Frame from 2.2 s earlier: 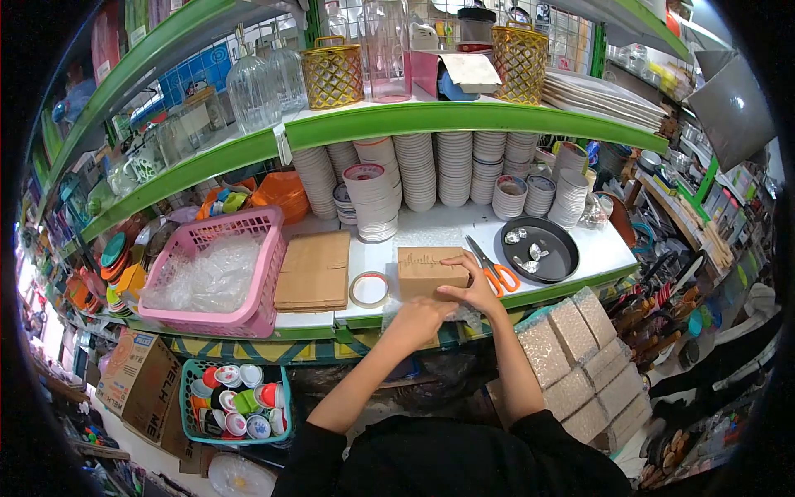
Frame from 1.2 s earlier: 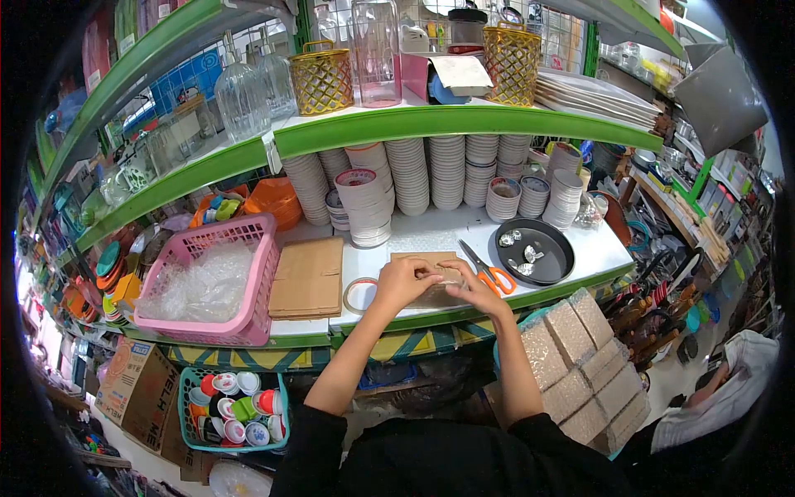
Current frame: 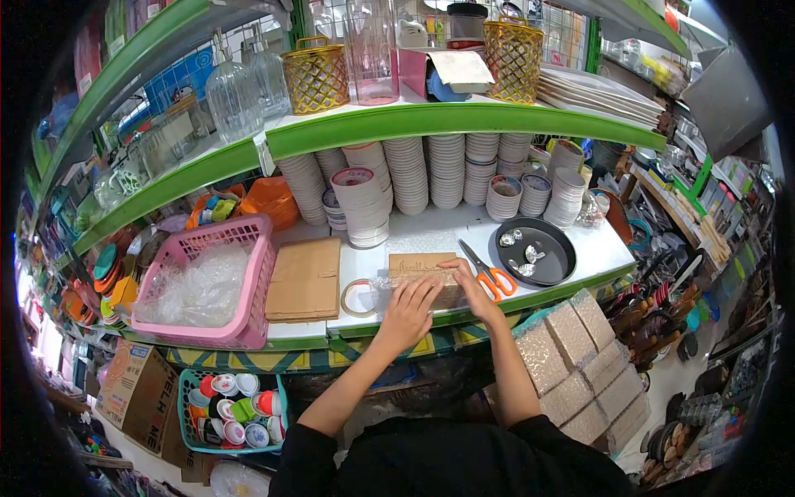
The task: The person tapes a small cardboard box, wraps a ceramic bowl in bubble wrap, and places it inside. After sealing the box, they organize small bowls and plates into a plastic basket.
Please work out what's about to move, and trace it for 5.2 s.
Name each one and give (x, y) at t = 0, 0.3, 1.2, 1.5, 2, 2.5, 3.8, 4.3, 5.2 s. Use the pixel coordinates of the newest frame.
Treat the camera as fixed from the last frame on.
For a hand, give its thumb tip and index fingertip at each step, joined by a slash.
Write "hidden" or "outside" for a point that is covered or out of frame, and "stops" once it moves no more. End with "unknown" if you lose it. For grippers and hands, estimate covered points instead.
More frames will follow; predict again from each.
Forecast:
bubble wrap sheet: (420, 291) (423, 285) (429, 288) (431, 283) (428, 284) (426, 283) (423, 285) (420, 272) (421, 279)
left hand: (432, 315)/(439, 283) (428, 309)/(440, 275) (424, 317)/(443, 267) (425, 312)/(441, 262) (426, 305)/(435, 256) (425, 310)/(419, 260) (412, 264)/(402, 267) (410, 249)/(386, 259) (395, 242)/(390, 241)
right hand: (456, 273)/(442, 269) (457, 267)/(443, 264) (463, 260)/(446, 268) (461, 256)/(447, 260) (444, 252)/(448, 248) (431, 290)/(443, 264) (438, 259)/(446, 259) (439, 246)/(453, 249) (430, 278)/(441, 257)

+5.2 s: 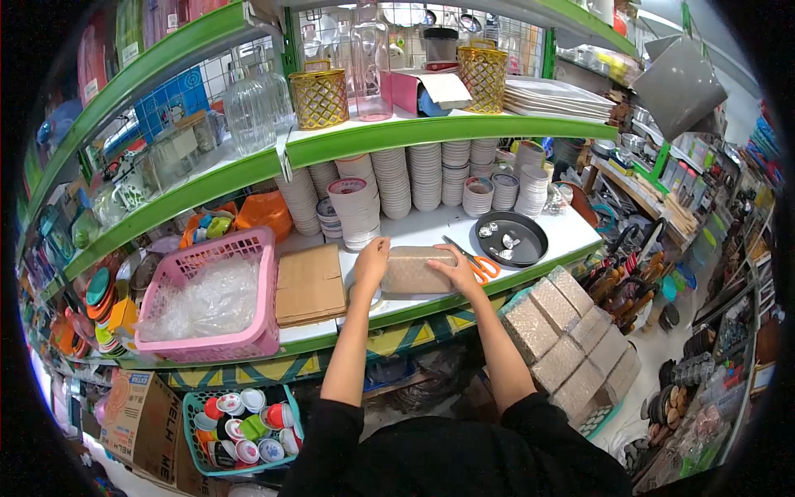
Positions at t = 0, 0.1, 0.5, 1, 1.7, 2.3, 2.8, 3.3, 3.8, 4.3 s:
small brown cardboard box: (417, 270) (417, 270) (417, 270) (475, 319) (590, 405) (617, 416) (612, 410) (609, 406) (605, 409) (599, 406)
bubble wrap sheet: (417, 270) (417, 270) (417, 270) (475, 319) (590, 405) (617, 416) (612, 410) (609, 406) (605, 409) (599, 406)
left hand: (392, 239)/(385, 241) (393, 245)/(378, 236) (424, 279)/(409, 279) (470, 326)/(455, 303) (580, 404)/(584, 376) (606, 403)/(609, 389) (609, 382)/(613, 375) (611, 381)/(607, 377) (605, 386)/(604, 380) (601, 390)/(605, 374)
right hand: (427, 266)/(433, 249) (430, 263)/(436, 250) (435, 262)/(444, 262) (499, 334)/(492, 336) (598, 417)/(604, 399) (620, 413)/(631, 412) (606, 402)/(632, 410) (598, 399)/(631, 408) (595, 397)/(631, 389) (598, 391)/(623, 388)

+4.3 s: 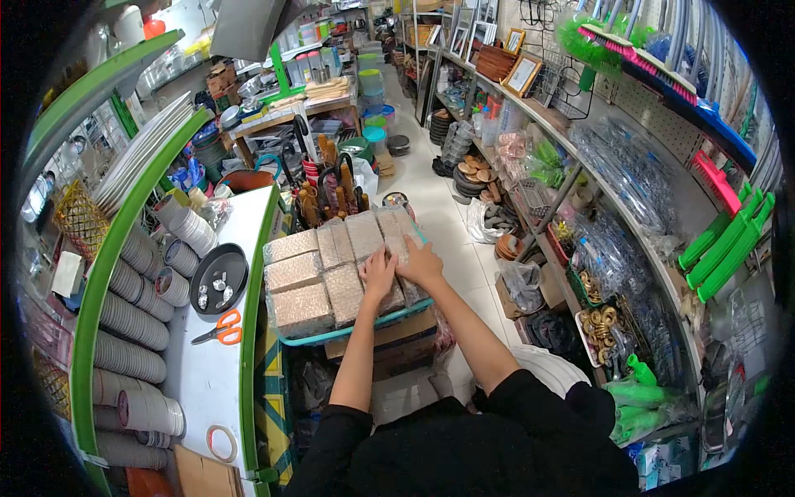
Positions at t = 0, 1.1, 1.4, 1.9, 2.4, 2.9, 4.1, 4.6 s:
left hand: (395, 258)/(384, 247) (398, 263)/(390, 248) (405, 266)/(394, 248) (407, 263)/(387, 245) (388, 255)/(385, 245) (293, 256)/(287, 246) (204, 471)/(194, 472) (233, 494)/(231, 496)
right hand: (392, 263)/(406, 235) (394, 265)/(405, 239) (400, 266)/(409, 239) (400, 267)/(402, 246) (388, 251)/(389, 240) (294, 250)/(288, 242) (195, 468)/(189, 468) (228, 488)/(211, 491)

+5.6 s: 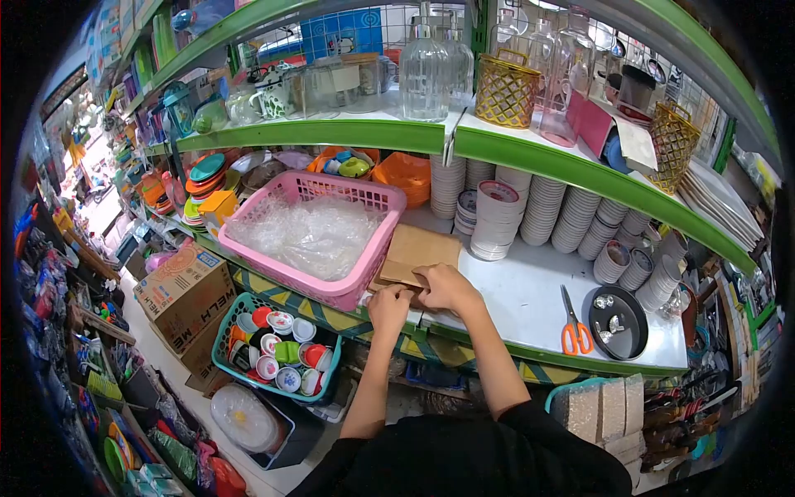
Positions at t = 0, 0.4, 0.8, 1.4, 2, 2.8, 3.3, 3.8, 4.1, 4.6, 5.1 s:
foldable brown cardboard box: (419, 258) (431, 250) (470, 255) (507, 275) (511, 272) (523, 299) (518, 306) stops
left hand: (405, 289)/(404, 288) (426, 279)/(420, 268) (443, 264)/(431, 247) (472, 267)/(476, 261) (502, 277)/(499, 264) (535, 331)/(538, 295) (524, 336)/(526, 300) (517, 336)/(527, 301) (518, 338)/(524, 299) (511, 334)/(525, 303) (515, 332)/(520, 300)
right hand: (427, 294)/(419, 275) (472, 276)/(452, 257) (518, 275)/(517, 260) (554, 288)/(559, 278) (541, 287)/(532, 281) (580, 305)/(576, 297) (537, 330)/(542, 323) (525, 316)/(537, 306) (525, 302)/(536, 292) (518, 330)/(533, 320) (531, 309)/(541, 299)

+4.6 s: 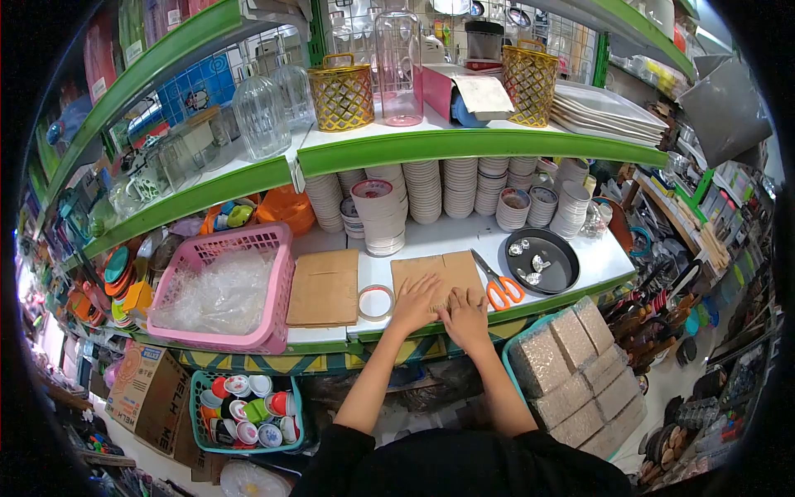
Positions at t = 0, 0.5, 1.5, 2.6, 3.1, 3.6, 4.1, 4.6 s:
left hand: (437, 313)/(438, 280) (440, 310)/(433, 279) (410, 269)/(411, 261) (436, 289)/(400, 251) (426, 288)/(409, 268) (418, 281)/(407, 260) (415, 282)/(411, 263) (417, 283)/(410, 268)
right hand: (441, 308)/(453, 292) (447, 283)/(453, 270) (456, 276)/(471, 265) (474, 276)/(472, 254) (470, 279)/(463, 264) (461, 272)/(462, 258) (463, 273)/(455, 264) (457, 273)/(457, 263)

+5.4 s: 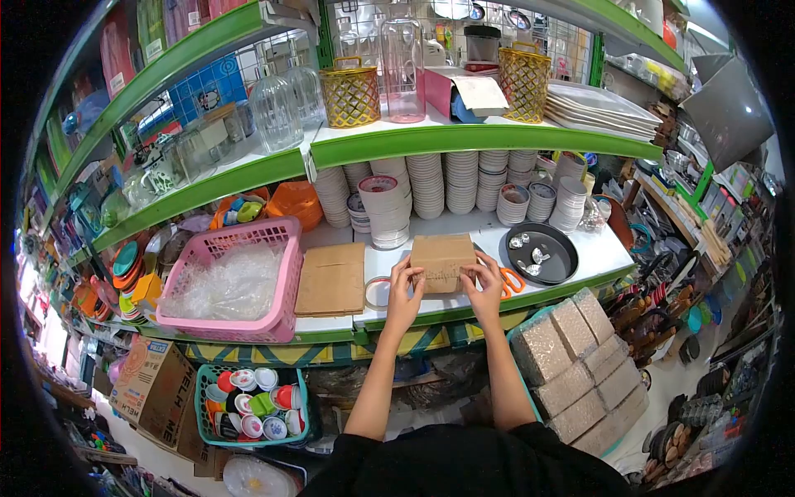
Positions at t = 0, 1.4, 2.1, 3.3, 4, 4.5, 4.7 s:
roll of clear tape: (379, 293) (393, 281) (395, 286) (394, 288) stops
left hand: (424, 280)/(422, 270) (405, 295)/(398, 279) (415, 314)/(412, 291) (406, 312)/(382, 270) (409, 310)/(376, 265) (413, 313)/(378, 269) (416, 314)/(378, 269)
right hand: (463, 277)/(465, 267) (437, 282)/(436, 271) (418, 288)/(412, 270) (411, 299)/(410, 267) (414, 297)/(414, 269) stops

